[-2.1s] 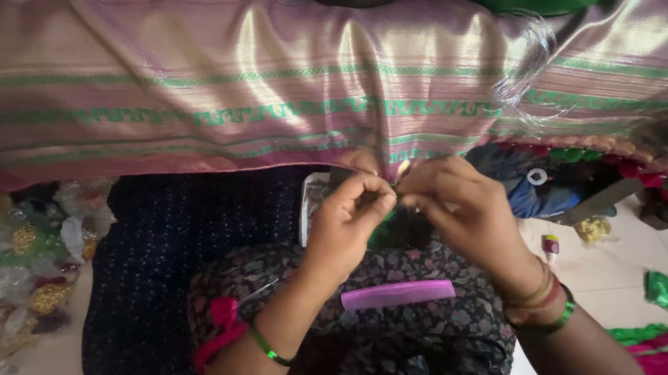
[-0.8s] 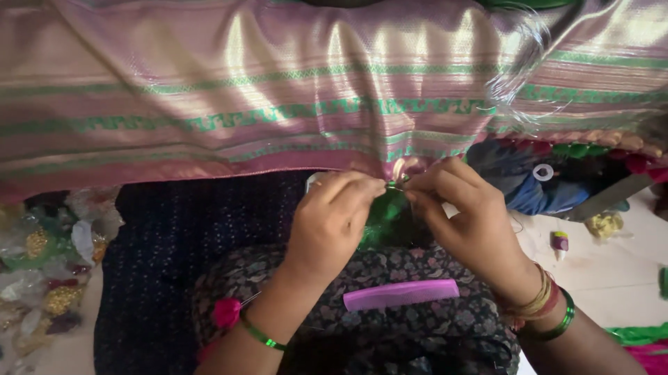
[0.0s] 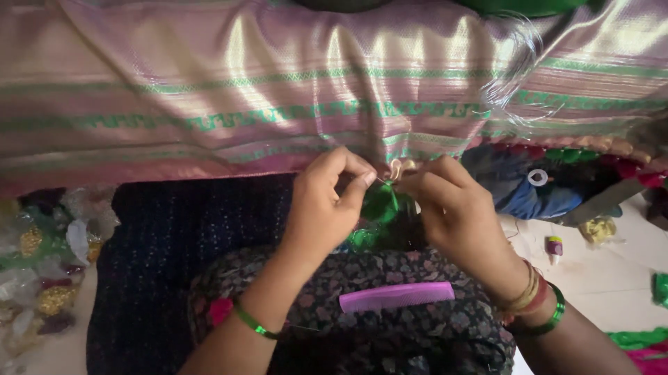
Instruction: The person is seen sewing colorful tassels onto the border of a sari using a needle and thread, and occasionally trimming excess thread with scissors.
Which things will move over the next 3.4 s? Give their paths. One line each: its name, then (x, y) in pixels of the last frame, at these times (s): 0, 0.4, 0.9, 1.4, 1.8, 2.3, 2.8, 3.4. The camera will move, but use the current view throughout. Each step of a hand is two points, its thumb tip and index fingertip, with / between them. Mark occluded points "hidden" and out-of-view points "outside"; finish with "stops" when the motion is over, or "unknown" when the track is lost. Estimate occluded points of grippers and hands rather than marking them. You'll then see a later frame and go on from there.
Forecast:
green silk thread bundle on a needle: (384, 205) (386, 212) (372, 209) (363, 200) (380, 213) (379, 212) (382, 208) (373, 228)
left hand: (370, 174)/(362, 172) (395, 192)/(390, 180) (374, 182)/(370, 184) (376, 188)/(369, 181) (378, 193)/(372, 187) (377, 199)/(371, 194) (367, 185)/(359, 187) (376, 214)/(378, 208)
right hand: (417, 195)/(401, 185) (415, 198)/(413, 187) (384, 181)/(387, 159) (388, 180)/(387, 165) (397, 199)/(390, 186) (393, 214)/(395, 186) (415, 190)/(417, 184) (392, 239)/(386, 228)

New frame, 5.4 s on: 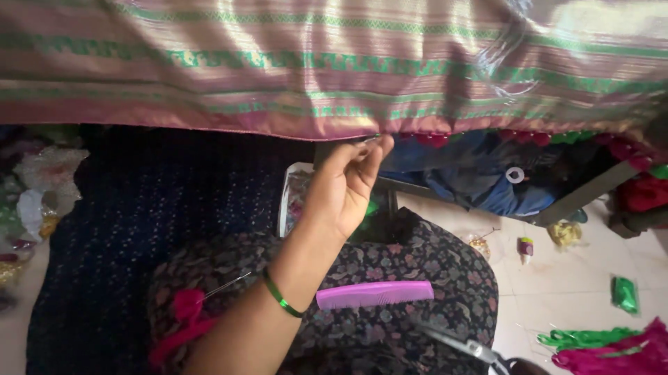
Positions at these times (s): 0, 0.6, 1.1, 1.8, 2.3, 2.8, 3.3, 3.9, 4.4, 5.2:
pink and gold sari: (334, 63) (337, 47) (337, 47) (333, 38) (322, 86) stops
black-handled scissors: (478, 351) (463, 229) (448, 232) (496, 204) (474, 167) (456, 159) (448, 265) (402, 341) stops
green silk thread bundle on a needle: (372, 198) (375, 191) (377, 183) (364, 162) (362, 176) (366, 180) (332, 216) (324, 239) (337, 230) (367, 225)
left hand: (359, 144)/(363, 143) (374, 158)/(375, 158) (362, 149)/(360, 149) (382, 124)/(386, 124) (370, 147)/(381, 151) (373, 151)/(380, 153) (331, 213)/(341, 217) (300, 211)/(311, 207) (313, 198)/(327, 196) (369, 246)/(362, 241)
right hand: (540, 361)/(530, 349) (481, 292)/(482, 274) (488, 281)/(480, 277) (516, 257)/(525, 240) (498, 217)/(508, 187) (501, 201)/(486, 175) (485, 290)/(463, 275) (345, 275)/(336, 254) (372, 214)/(354, 209) (386, 217)/(387, 210)

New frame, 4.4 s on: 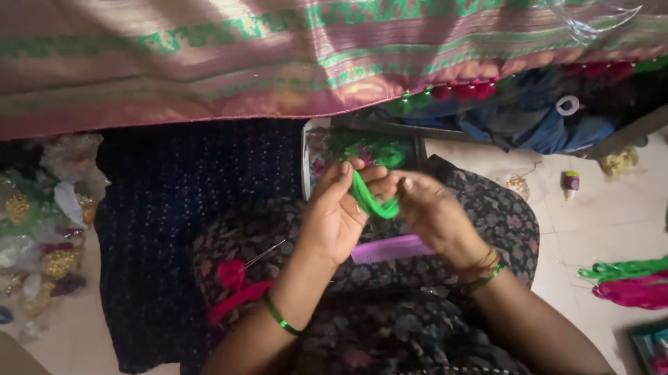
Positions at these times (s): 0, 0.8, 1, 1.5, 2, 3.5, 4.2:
pink and gold sari: (339, 44) (339, 44) (339, 44) (339, 44) (350, 15) (346, 46) (350, 26)
black-handled scissors: (446, 301) (446, 301) (446, 301) (446, 301) (446, 301) (446, 301) (531, 188)
green silk thread bundle on a needle: (372, 200) (404, 191) (482, 170) (487, 200) (441, 197) (527, 234) (527, 234)
left hand: (342, 169)/(357, 165) (408, 214)/(399, 208) (390, 208)/(378, 208) (403, 139)/(393, 150) (392, 85)/(418, 99) (392, 83)/(412, 90) (403, 104)/(406, 104)
right hand: (409, 179)/(388, 175) (428, 183)/(429, 176) (620, 134)/(615, 123) (543, 164)/(550, 154) (461, 185)/(465, 171) (528, 352)/(507, 314) (562, 243)/(556, 216)

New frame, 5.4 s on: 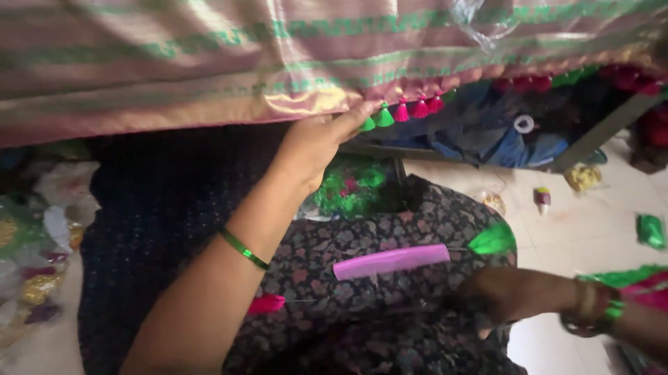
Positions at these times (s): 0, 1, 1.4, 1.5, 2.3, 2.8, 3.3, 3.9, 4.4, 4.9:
pink and gold sari: (318, 47) (312, 63) stops
pink plastic comb: (391, 261) (391, 261) (391, 261) (391, 261) (381, 257) (438, 236) (467, 255) (481, 223) (492, 213) (485, 216)
black-handled scissors: (438, 304) (411, 293) stops
green silk thread bundle on a needle: (492, 241) (403, 210) (394, 175) (419, 168) (283, 205) (405, 192) (527, 179) (462, 231) (457, 233) (453, 235)
left hand: (360, 103)/(371, 100) (392, 222)/(388, 200) (343, 216)/(341, 216) (340, 215)/(337, 209) (278, 196)/(282, 193) (331, 169)/(333, 167) (536, 169)/(534, 162) (444, 241)/(448, 241) (430, 242)/(431, 242) (420, 249)/(424, 249)
right hand: (477, 329)/(458, 299) (415, 224)/(411, 217) (460, 137)/(467, 138) (452, 146)/(458, 145) (425, 262)/(415, 245) (476, 264)/(469, 244) (517, 287)/(514, 262) (503, 253)/(505, 243) (521, 246)/(520, 241) (504, 262)/(501, 252)

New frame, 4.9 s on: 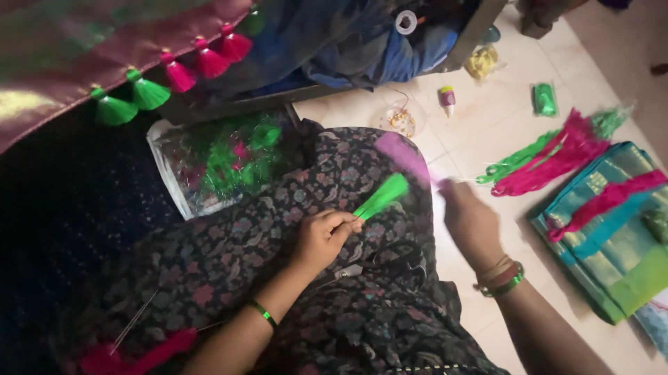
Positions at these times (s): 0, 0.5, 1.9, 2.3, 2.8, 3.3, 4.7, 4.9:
pink and gold sari: (78, 47) (78, 47) (78, 47) (68, 24) (56, 31) (59, 25) (60, 28) (89, 27)
pink plastic comb: (409, 162) (384, 200) outside stops
green silk thread bundle on a needle: (382, 196) (377, 203) (292, 190) (268, 193) (241, 195) (210, 200) (190, 105) (181, 124)
left hand: (353, 221)/(357, 220) (350, 226)/(355, 224) (276, 218)/(271, 222) (186, 145)/(175, 127) (193, 165)/(179, 151) (195, 149)/(211, 124) (188, 141)/(210, 112) (224, 145)/(245, 133)
right hand: (438, 207)/(433, 197) (434, 228)/(435, 218) (336, 143)/(336, 138) (259, 155)/(258, 158) (247, 156)/(240, 159) (214, 141)/(213, 133) outside outside

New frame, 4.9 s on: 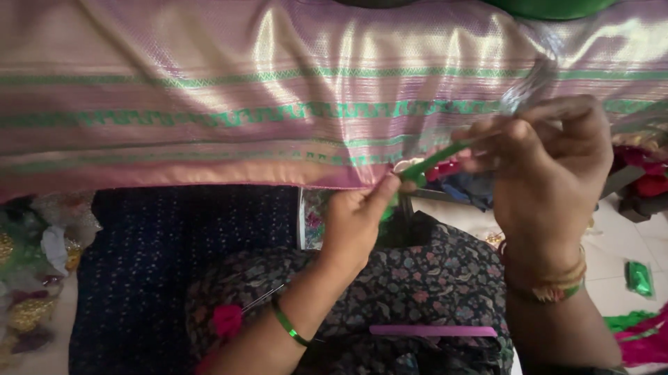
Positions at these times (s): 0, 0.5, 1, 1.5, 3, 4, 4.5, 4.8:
pink and gold sari: (350, 99) (340, 100) (337, 98) (356, 132) (325, 97) (329, 97) (340, 105) (334, 103)
pink plastic comb: (432, 330) (432, 330) (432, 330) (411, 328) (446, 235) (395, 319) stops
green silk thread bundle on a needle: (426, 165) (382, 201) (382, 221) (378, 196) (377, 201) (366, 218) (372, 224) (372, 219)
left hand: (393, 185)/(404, 183) (383, 194)/(398, 201) (376, 199)/(371, 188) (379, 173)/(377, 162) (381, 171)/(388, 182) (359, 197)/(360, 189) (370, 194)/(376, 195) (369, 190)/(376, 191)
right hand: (524, 121)/(528, 117) (435, 235)/(405, 228) (393, 182)/(383, 183) (428, 314)/(414, 295) (440, 246)/(419, 230) (384, 191)/(374, 197) (385, 262)/(371, 264) (392, 255)/(383, 255)

